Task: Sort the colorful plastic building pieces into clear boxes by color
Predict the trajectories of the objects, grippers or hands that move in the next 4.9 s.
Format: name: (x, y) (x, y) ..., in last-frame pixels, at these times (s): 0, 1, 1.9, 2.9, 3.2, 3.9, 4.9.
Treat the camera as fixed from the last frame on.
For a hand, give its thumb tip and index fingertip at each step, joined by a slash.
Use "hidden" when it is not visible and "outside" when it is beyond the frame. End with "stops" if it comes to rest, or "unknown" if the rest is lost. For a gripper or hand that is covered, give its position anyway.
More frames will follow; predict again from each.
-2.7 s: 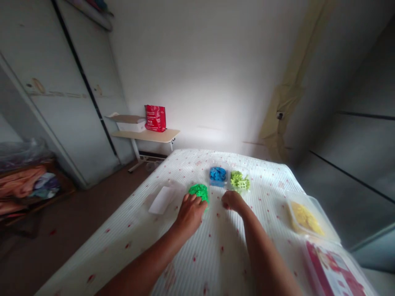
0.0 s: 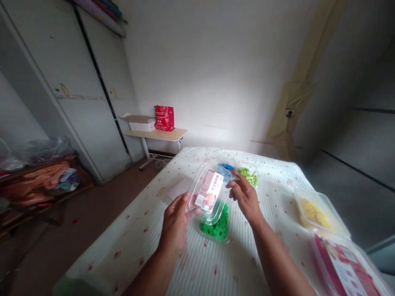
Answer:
clear box of green pieces: (216, 225) (216, 225) (216, 225) (215, 222) (215, 223) (215, 221) (295, 170)
clear lid with label: (209, 192) (215, 212) (216, 212) (216, 212) (216, 212) (216, 212) (298, 163)
left hand: (188, 196)/(192, 193) (206, 189)/(204, 194) (209, 190)/(208, 195) (202, 213)/(203, 204) (201, 218)/(202, 207) (203, 218)/(204, 209) (198, 214)/(200, 213)
right hand: (234, 182)/(232, 172) (231, 193)/(234, 200) (230, 194)/(235, 201) (230, 209)/(231, 203) (231, 221)/(232, 212) (225, 219)/(230, 221) (307, 171)/(308, 172)

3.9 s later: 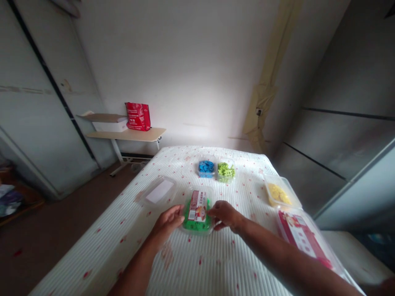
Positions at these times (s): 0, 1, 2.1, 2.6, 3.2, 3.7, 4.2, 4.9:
clear box of green pieces: (197, 216) (264, 161) (264, 170) stops
clear box of blue pieces: (206, 169) (206, 169) (206, 169) (205, 168) (203, 183) (195, 215) (197, 218) (197, 218)
clear lid with label: (198, 207) (266, 155) (266, 165) stops
left hand: (185, 215)/(187, 207) (181, 212)/(182, 212) (183, 213)/(185, 214) (165, 210)/(167, 206) (157, 211)/(160, 202) (161, 210)/(158, 199) (161, 205)/(156, 195) (153, 201)/(152, 193)
right hand: (206, 213)/(211, 214) (272, 161)/(274, 162) unknown

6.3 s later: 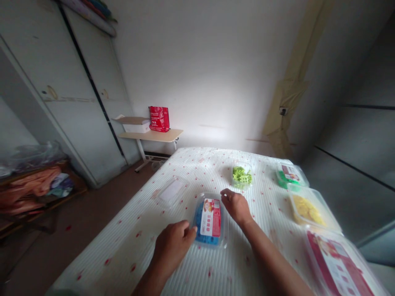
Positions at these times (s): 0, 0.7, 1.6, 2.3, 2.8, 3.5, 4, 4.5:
clear box of blue pieces: (209, 224) (209, 224) (209, 224) (208, 225) (209, 225) (270, 230) (281, 229) (281, 228)
clear lid with label: (210, 218) (208, 218) (209, 219) (209, 218) (210, 218) (271, 224) (282, 222) (282, 222)
left hand: (193, 229)/(184, 241) (202, 194)/(197, 201) (202, 195)/(199, 201) (201, 195)/(198, 201) (200, 209)/(200, 205) (253, 210)/(250, 214) (263, 208)/(260, 214) (239, 185)/(237, 180)
right hand: (225, 196)/(221, 195) (221, 195)/(225, 202) (222, 196)/(226, 202) (222, 196)/(224, 202) (230, 203)/(228, 198) (338, 223)/(334, 227) (333, 222)/(329, 228) (336, 227)/(330, 230)

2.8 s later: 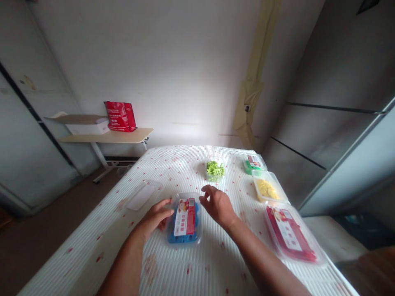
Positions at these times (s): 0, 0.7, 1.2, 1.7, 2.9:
clear box of blue pieces: (185, 224) (240, 214) (248, 210) stops
clear box of lime pieces: (215, 170) (215, 170) (215, 170) (216, 170) (181, 211)
clear lid with label: (185, 217) (240, 208) (249, 204) stops
left hand: (174, 210)/(174, 206) (226, 199)/(223, 204) (234, 196)/(231, 201) (212, 179)/(210, 175) (146, 215)/(146, 200)
right hand: (203, 198)/(202, 193) (285, 196)/(283, 200) (282, 196)/(280, 201) (283, 199)/(280, 202) (196, 217)/(190, 209)

